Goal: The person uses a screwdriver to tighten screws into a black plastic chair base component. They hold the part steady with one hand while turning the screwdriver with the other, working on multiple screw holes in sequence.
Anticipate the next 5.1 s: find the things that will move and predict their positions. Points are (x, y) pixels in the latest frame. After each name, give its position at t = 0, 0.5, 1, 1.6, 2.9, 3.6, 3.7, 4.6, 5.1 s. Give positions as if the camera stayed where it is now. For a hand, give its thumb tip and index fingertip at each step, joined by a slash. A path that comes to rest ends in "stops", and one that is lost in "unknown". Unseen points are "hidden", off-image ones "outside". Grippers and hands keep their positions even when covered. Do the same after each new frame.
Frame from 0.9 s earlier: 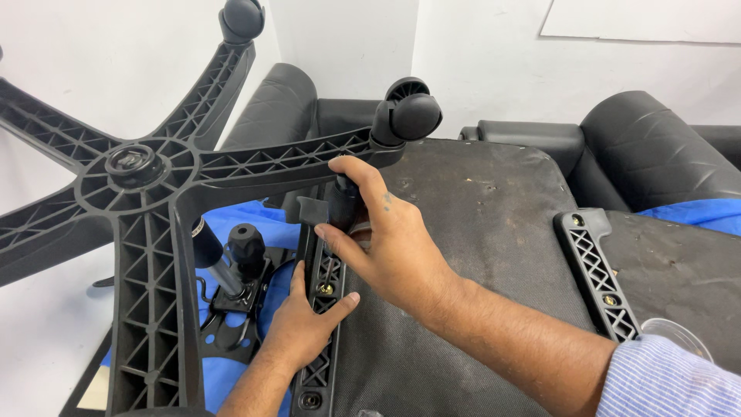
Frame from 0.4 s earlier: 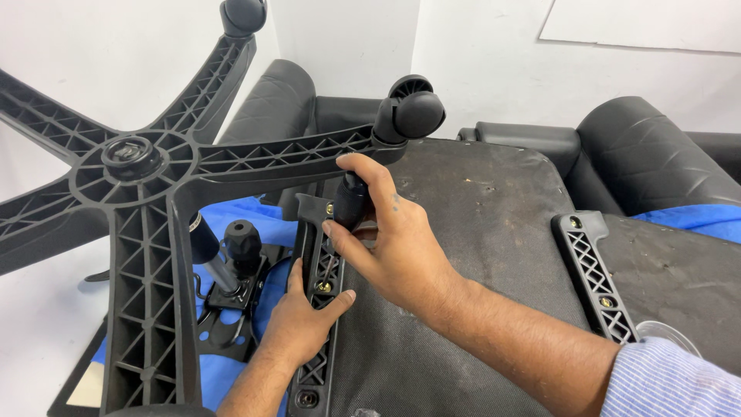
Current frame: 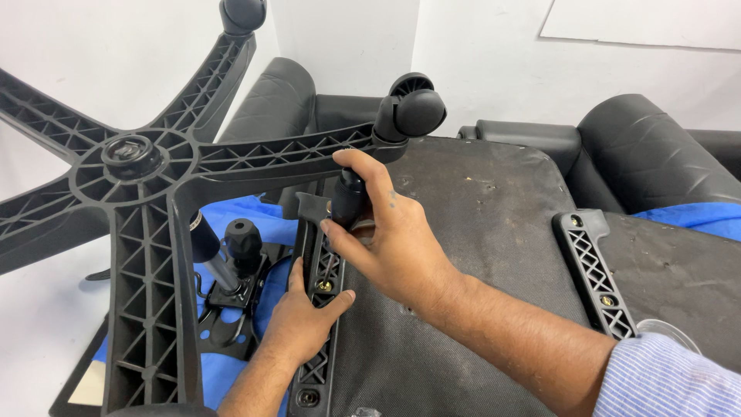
black-handled screwdriver: (347, 202) (352, 207) (350, 202) (358, 207) (357, 208) (361, 208) (357, 208) (357, 207) (347, 207)
right hand: (330, 227)/(344, 157) (340, 209)/(345, 164) (334, 203)/(337, 158) (340, 191)/(333, 161) (340, 206)/(363, 189) (336, 192)/(351, 194) (333, 196)/(344, 194) (340, 201)/(340, 181) (327, 206)/(346, 173)

